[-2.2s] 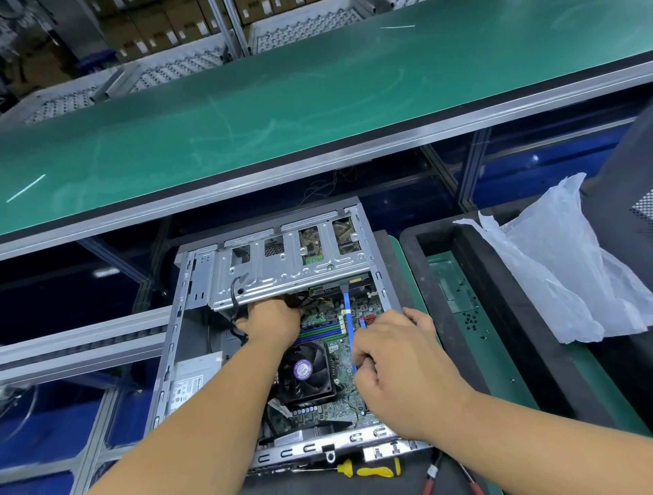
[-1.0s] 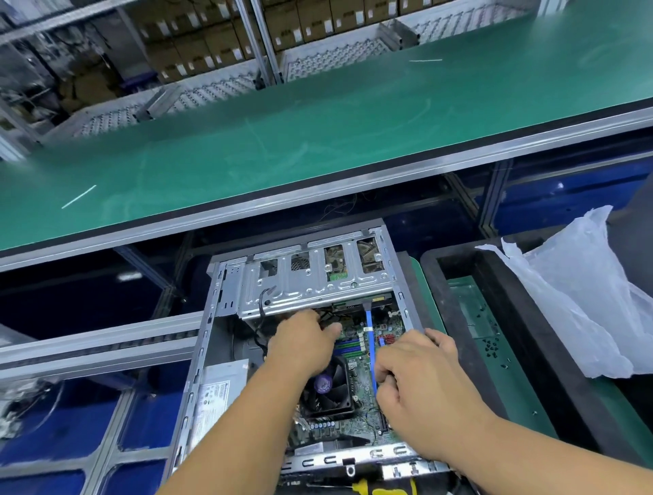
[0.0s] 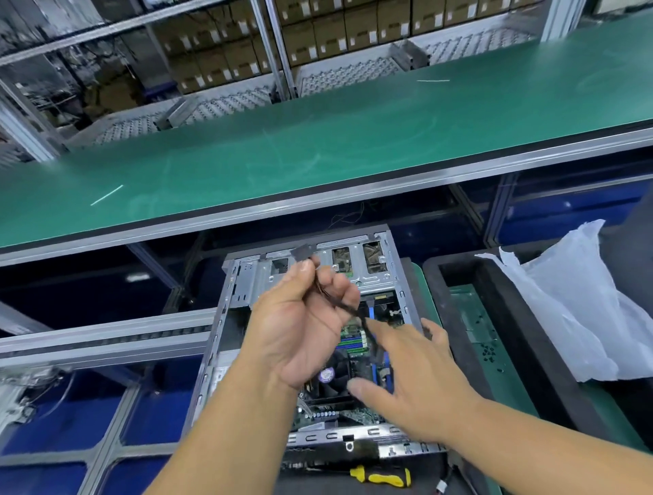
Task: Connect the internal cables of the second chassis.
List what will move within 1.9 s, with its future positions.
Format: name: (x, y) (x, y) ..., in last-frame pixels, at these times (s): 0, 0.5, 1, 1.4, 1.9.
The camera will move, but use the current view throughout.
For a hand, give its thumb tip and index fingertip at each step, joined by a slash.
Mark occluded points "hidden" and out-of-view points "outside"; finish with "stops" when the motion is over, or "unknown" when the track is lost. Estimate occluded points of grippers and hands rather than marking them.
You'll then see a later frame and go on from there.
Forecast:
black drive power cable: (342, 304) (361, 320) (406, 318) (404, 325) (393, 317)
left hand: (317, 263)/(322, 263) (310, 263)/(329, 262) (357, 283)/(380, 290) (374, 295)/(394, 300) (352, 291)/(359, 285)
right hand: (350, 376)/(356, 322) (406, 376)/(373, 365) (411, 347)/(426, 367) (401, 372)/(420, 384) (414, 345)/(410, 354)

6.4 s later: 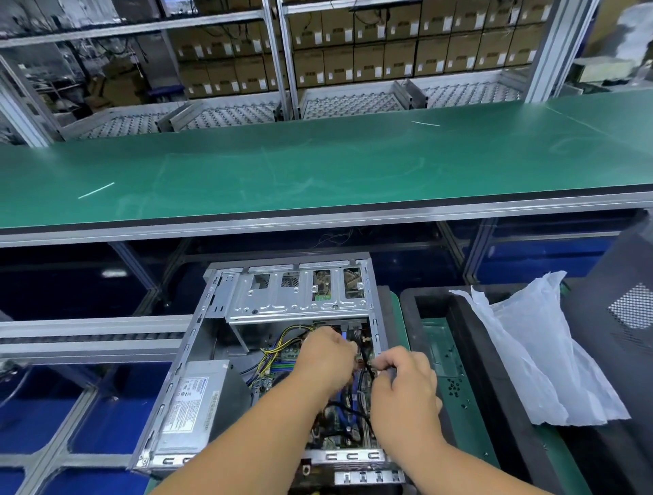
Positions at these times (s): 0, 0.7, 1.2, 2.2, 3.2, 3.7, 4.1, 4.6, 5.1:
black drive power cable: (365, 367) (342, 358) (319, 339) (347, 339) (349, 337) (335, 368) (333, 377) (328, 381) (333, 375)
yellow and black power cable bundle: (283, 344) (306, 338) (280, 343) (311, 337) (305, 337) (305, 340) (304, 346) (300, 349) (301, 343)
left hand: (350, 345)/(347, 357) (299, 337)/(299, 347) (300, 358)/(301, 320) (307, 348)/(306, 353) (308, 347)/(306, 351) (295, 347)/(292, 355) (302, 343)/(291, 349) (305, 342)/(286, 351) (305, 346)/(299, 352)
right hand: (386, 375)/(372, 368) (329, 391)/(332, 350) (331, 340)/(328, 347) (359, 347)/(339, 333) (364, 344)/(348, 330) (346, 381)/(327, 371) (319, 378)/(315, 355) (319, 377)/(313, 376) (326, 371)/(321, 374)

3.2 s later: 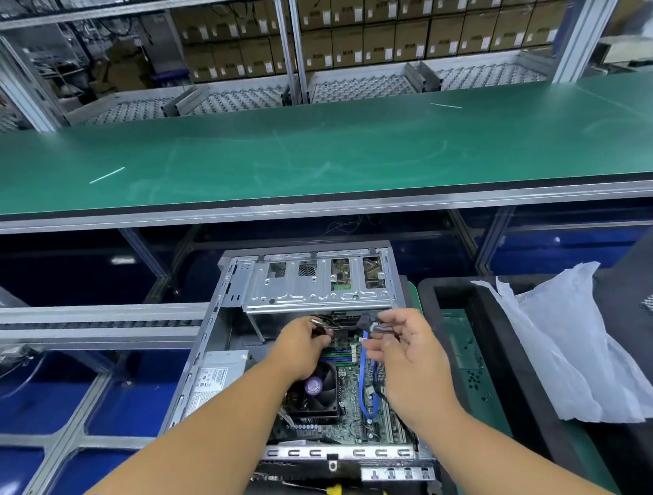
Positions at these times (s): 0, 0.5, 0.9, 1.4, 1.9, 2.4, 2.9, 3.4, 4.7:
black drive power cable: (375, 329) (361, 361) (359, 369) (353, 373) (358, 367) (350, 371) hidden hidden (349, 362)
yellow and black power cable bundle: (323, 327) (323, 330) (322, 337) (317, 339) (319, 334) (322, 337) (322, 341) (321, 345) (321, 338)
left hand: (326, 337)/(326, 342) (313, 337)/(311, 345) (320, 333)/(309, 339) (323, 333)/(305, 341) (324, 336)/(317, 343) (332, 332)/(321, 332) (329, 336)/(325, 336) (323, 337)/(315, 331) (302, 341)/(308, 338)
right hand: (390, 336)/(375, 322) (371, 374)/(352, 364) (344, 370)/(340, 347) (344, 369)/(337, 368) (351, 364)/(345, 366) (345, 375)/(346, 378) (344, 374)/(345, 379) (346, 375)/(346, 377) (348, 370)/(344, 354)

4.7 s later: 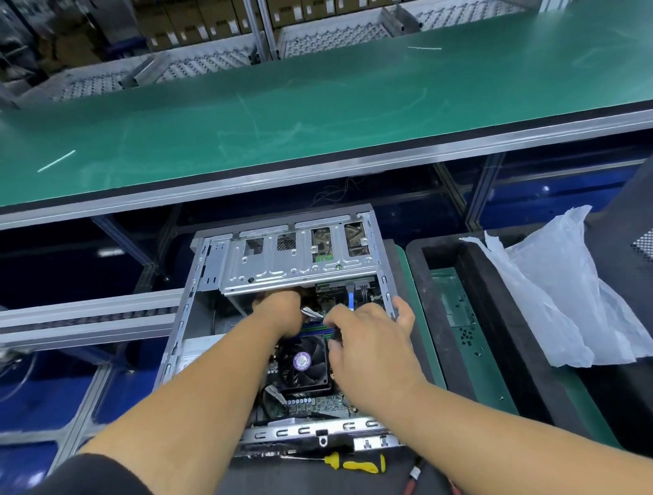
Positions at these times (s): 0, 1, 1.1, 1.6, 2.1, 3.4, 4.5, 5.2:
black drive power cable: (335, 335) (301, 385) (305, 382) (307, 388) (358, 377) hidden hidden hidden
yellow and black power cable bundle: (309, 311) (282, 314) (282, 314) (282, 314) (282, 314) (292, 299) stops
left hand: (289, 317)/(295, 313) (296, 401)/(303, 381) (298, 400)/(303, 375) (302, 400)/(305, 380) (355, 378)/(348, 342) (252, 324)/(260, 308) (263, 327)/(263, 331) (269, 315)/(274, 322)
right hand: (334, 343)/(328, 326) outside outside outside outside (327, 351)/(327, 345) (337, 342)/(325, 342) (319, 336)/(309, 337)

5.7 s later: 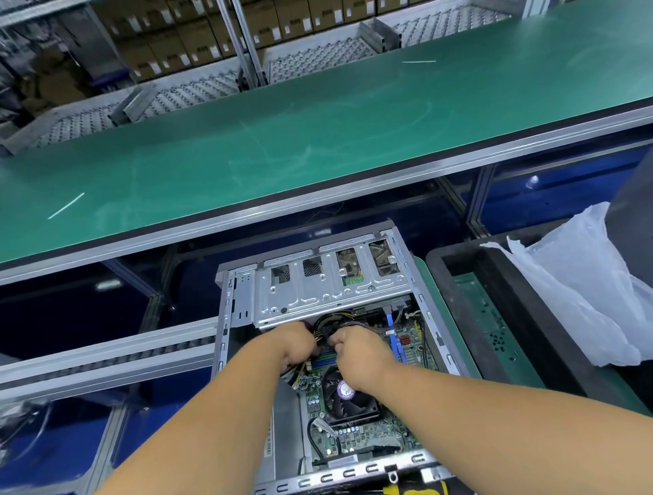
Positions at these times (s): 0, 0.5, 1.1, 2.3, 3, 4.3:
left hand: (310, 338)/(309, 342) (308, 346)/(317, 350) (300, 361)/(309, 343) (312, 344)/(323, 338) (314, 341)/(322, 337) (330, 336)/(317, 329)
right hand: (346, 353)/(325, 351) (326, 351)/(320, 359) (328, 341)/(319, 340) (342, 340)/(339, 329) (339, 337)/(332, 334) (337, 340)/(337, 335)

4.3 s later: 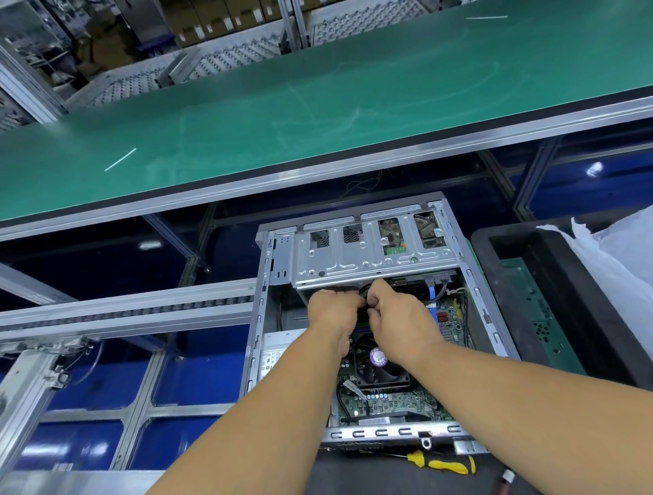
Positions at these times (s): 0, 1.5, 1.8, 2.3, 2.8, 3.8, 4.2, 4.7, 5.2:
red-handled cutting pliers: (507, 482) (507, 482) (507, 482) (507, 482) (507, 482) (450, 368) (359, 364) (360, 345) (359, 348)
left hand: (367, 304)/(354, 296) (347, 316)/(348, 309) (353, 310)/(350, 305) (351, 310)/(347, 306) (340, 312)/(357, 290) (462, 365)/(476, 362) (365, 345)/(374, 349) (357, 329)/(371, 335) (356, 332)/(369, 334)
right hand: (374, 308)/(374, 304) (390, 324)/(381, 314) (381, 308)/(384, 315) (389, 318)/(382, 319) (591, 435)/(583, 435) (461, 347)/(452, 353) (407, 335)/(394, 340) (399, 316)/(392, 315) (405, 318)/(392, 312)

